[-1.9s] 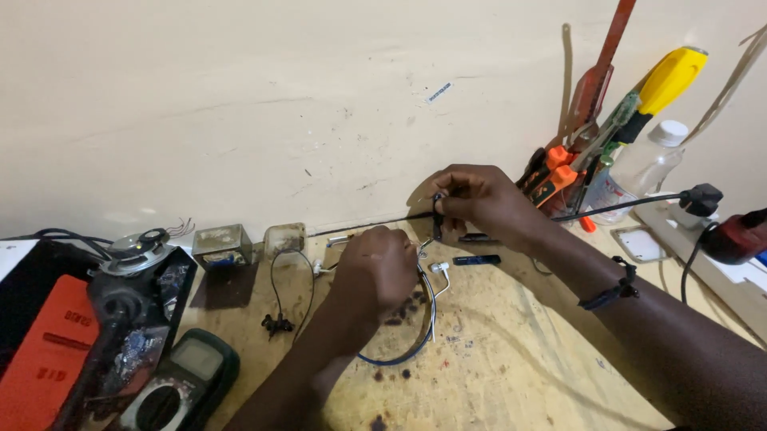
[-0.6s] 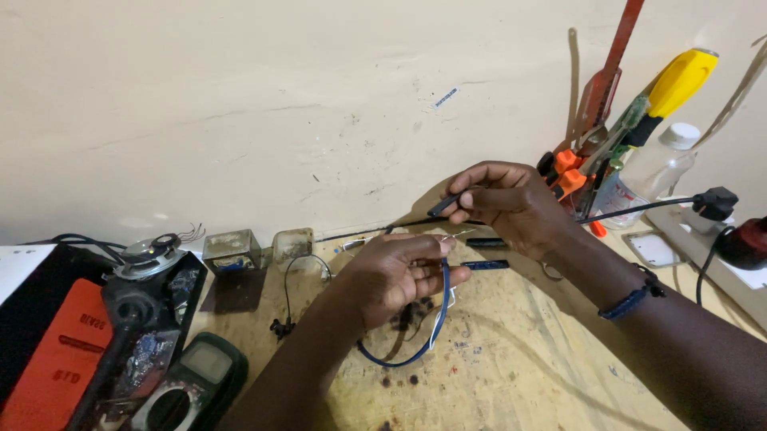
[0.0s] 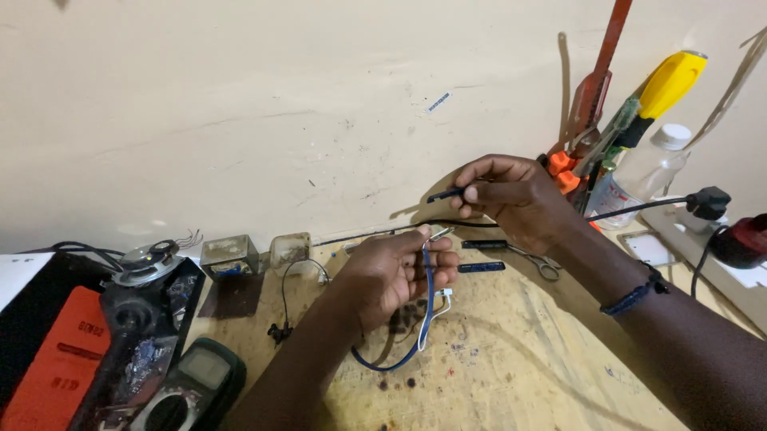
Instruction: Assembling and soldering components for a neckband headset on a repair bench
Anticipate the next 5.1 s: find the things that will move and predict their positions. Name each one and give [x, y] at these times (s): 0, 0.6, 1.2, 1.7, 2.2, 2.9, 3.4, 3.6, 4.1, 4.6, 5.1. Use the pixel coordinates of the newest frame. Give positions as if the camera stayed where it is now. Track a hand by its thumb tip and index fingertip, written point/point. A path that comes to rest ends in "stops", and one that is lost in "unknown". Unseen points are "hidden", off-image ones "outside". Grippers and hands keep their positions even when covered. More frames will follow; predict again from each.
dark plastic casing shell: [446, 194] [454, 199] [471, 191] [451, 189] [448, 198] [451, 212] [452, 213] [452, 216] [455, 204] stops
left hand: [427, 228]/[449, 246] [430, 229]/[447, 242] [427, 227]/[446, 241] [433, 232]/[448, 245] [434, 231]/[445, 241] [430, 231]/[442, 239] [424, 222]/[444, 241] [429, 228]/[443, 241] [430, 224]/[438, 224] stops
right hand: [469, 194]/[461, 183] [468, 193]/[459, 181] [468, 194]/[468, 173] [460, 196]/[455, 177] [463, 201]/[446, 204] [452, 241]/[440, 224] [448, 240]/[441, 225] [448, 242]/[438, 224] [452, 235]/[444, 212] [455, 224]/[451, 218] [455, 225]/[453, 218]

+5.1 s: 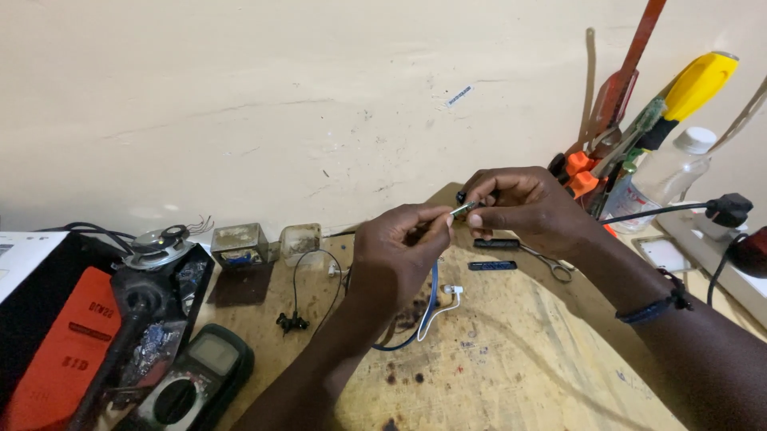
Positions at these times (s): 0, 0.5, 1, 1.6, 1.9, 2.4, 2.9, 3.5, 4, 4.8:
dark plastic casing shell: [470, 199] [468, 198] [467, 197] [467, 195] [467, 186] [459, 186] [466, 194] [449, 213] [455, 210] [456, 231]
left hand: [448, 224]/[452, 214] [454, 219]/[457, 220] [452, 219]/[455, 220] [450, 221]/[452, 210] [440, 219]/[441, 208] [434, 212]/[441, 209] [438, 219]/[444, 222] [447, 245]/[449, 251] [445, 240]/[449, 248] [432, 236]/[442, 237]
right hand: [469, 220]/[467, 213] [469, 222]/[465, 212] [468, 221]/[465, 212] [465, 215]/[462, 207] [477, 207]/[461, 193] [468, 208]/[464, 180] [470, 214]/[471, 194] [465, 216]/[466, 205] [462, 215]/[453, 198] [462, 224]/[457, 211]

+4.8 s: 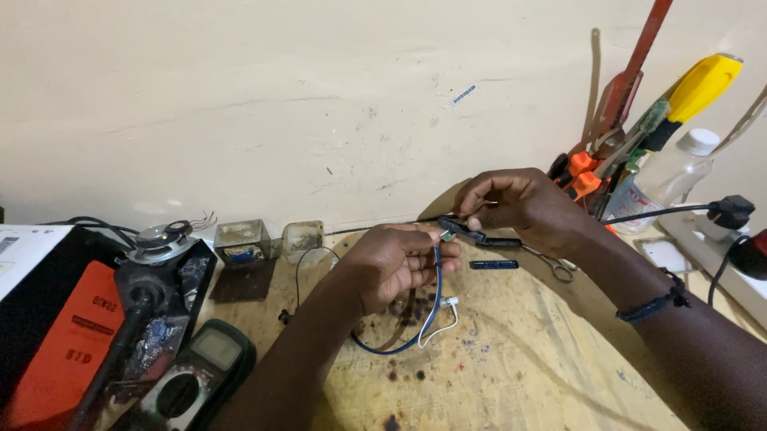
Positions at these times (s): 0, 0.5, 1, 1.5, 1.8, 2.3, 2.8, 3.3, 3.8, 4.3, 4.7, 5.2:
dark plastic casing shell: [461, 230] [471, 267] [457, 256] [456, 188] [465, 197] [474, 200] [456, 205] [456, 205] [470, 186] [469, 198] [462, 205] [454, 206]
left hand: [438, 235]/[447, 236] [434, 230]/[444, 230] [426, 223]/[433, 222] [428, 227]/[434, 225] [426, 223]/[442, 229] [430, 241]/[445, 228] [435, 245]/[450, 230] [434, 246]/[451, 231] [432, 243]/[450, 231] [436, 233]/[446, 228] [434, 229]/[441, 225] [425, 226]/[427, 218]
right hand: [467, 223]/[462, 210] [483, 246]/[478, 238] [466, 268]/[470, 263] [472, 193]/[456, 185] [484, 199]/[465, 189] [488, 191]/[476, 180] [473, 190]/[466, 181] [474, 188]/[468, 179] [489, 169]/[481, 163] [483, 181]/[472, 176] [475, 193]/[466, 188] [479, 199]/[459, 186]

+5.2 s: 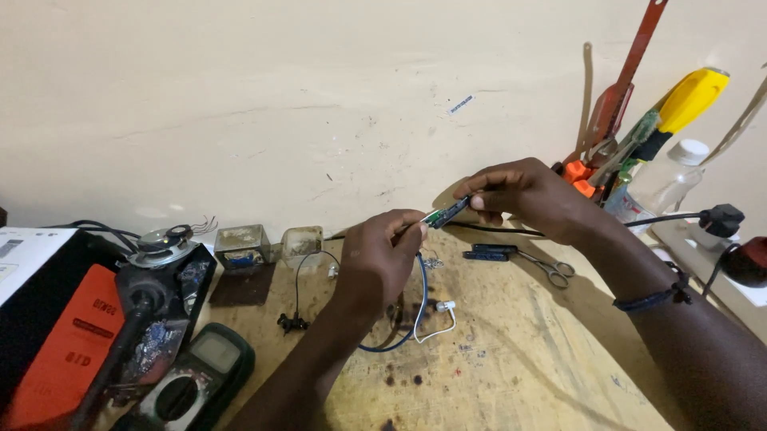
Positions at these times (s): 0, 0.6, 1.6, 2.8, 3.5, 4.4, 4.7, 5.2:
blue neckband headset with circuit board and earbuds: [424, 299] [427, 303] [430, 306] [436, 310] [429, 306] [450, 317] [465, 315] [479, 311]
dark plastic casing shell: [451, 212] [448, 218] [450, 221] [450, 232] [436, 222] [396, 206] [390, 219] [392, 216]
left hand: [422, 231]/[424, 223] [428, 238]/[427, 225] [431, 239]/[434, 222] [432, 253]/[436, 239] [438, 243]/[436, 233] [414, 224]/[410, 223] [415, 224]/[411, 220] [416, 220]/[411, 215]
right hand: [474, 205]/[455, 193] [474, 212]/[455, 200] [471, 214]/[455, 206] [465, 216]/[450, 214] [451, 212]/[442, 202] [433, 268]/[435, 269] [436, 273]/[435, 265] [432, 237]/[427, 224]

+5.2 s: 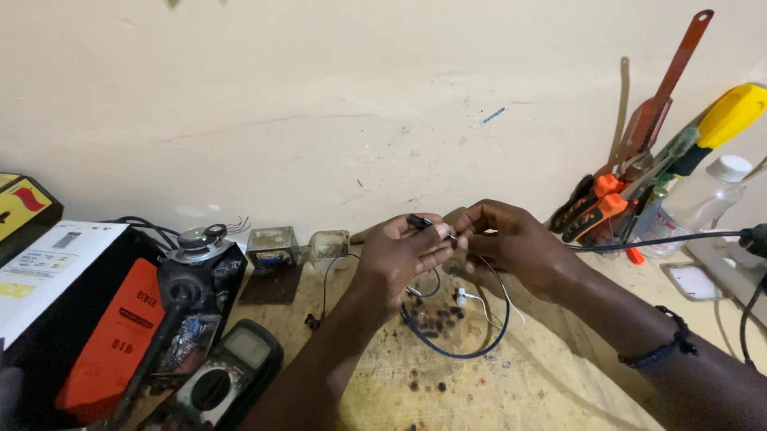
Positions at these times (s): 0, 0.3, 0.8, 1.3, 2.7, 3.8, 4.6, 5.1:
blue neckband headset with circuit board and earbuds: [506, 321] [514, 318] [517, 317] [521, 312] [527, 320] stops
dark plastic casing shell: [421, 223] [426, 226] [439, 233] [441, 234] [439, 229] [436, 227] stops
left hand: [445, 228]/[438, 223] [450, 233]/[441, 226] [452, 243]/[447, 226] [446, 240]/[449, 224] [441, 237]/[447, 220] [443, 230]/[447, 215] stops
right hand: [460, 245]/[455, 232] [466, 239]/[459, 228] [463, 234]/[459, 220] [469, 225]/[459, 216] [468, 233]/[455, 227] [462, 236]/[454, 221] [461, 238]/[449, 229] [462, 239]/[453, 234]

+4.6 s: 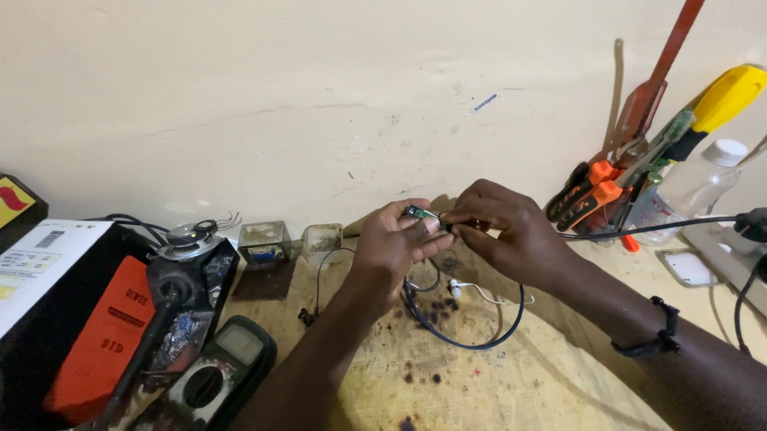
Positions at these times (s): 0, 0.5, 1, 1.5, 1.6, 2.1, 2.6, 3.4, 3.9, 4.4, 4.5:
blue neckband headset with circuit board and earbuds: [520, 315] [520, 315] [519, 318] [521, 314] [523, 316] [523, 317] [527, 317] [535, 328] stops
dark plastic casing shell: [427, 218] [426, 219] [421, 218] [426, 223] [428, 225] [430, 225] [434, 224] [447, 228] stops
thin metal tweezers: hidden hidden hidden hidden hidden [540, 177] [491, 185] [504, 188] stops
left hand: [431, 221]/[427, 205] [434, 220]/[438, 203] [429, 220]/[427, 203] [430, 220]/[430, 210] [432, 223]/[434, 213] [433, 221]/[436, 213] [438, 226]/[437, 211] [450, 231]/[448, 213] stops
right hand: [456, 229]/[444, 221] [457, 230]/[448, 225] [455, 212]/[447, 213] [645, 167]/[657, 169] [648, 177]/[662, 177] [560, 143]/[559, 142] [483, 202]/[478, 203] [476, 207]/[483, 192] stops

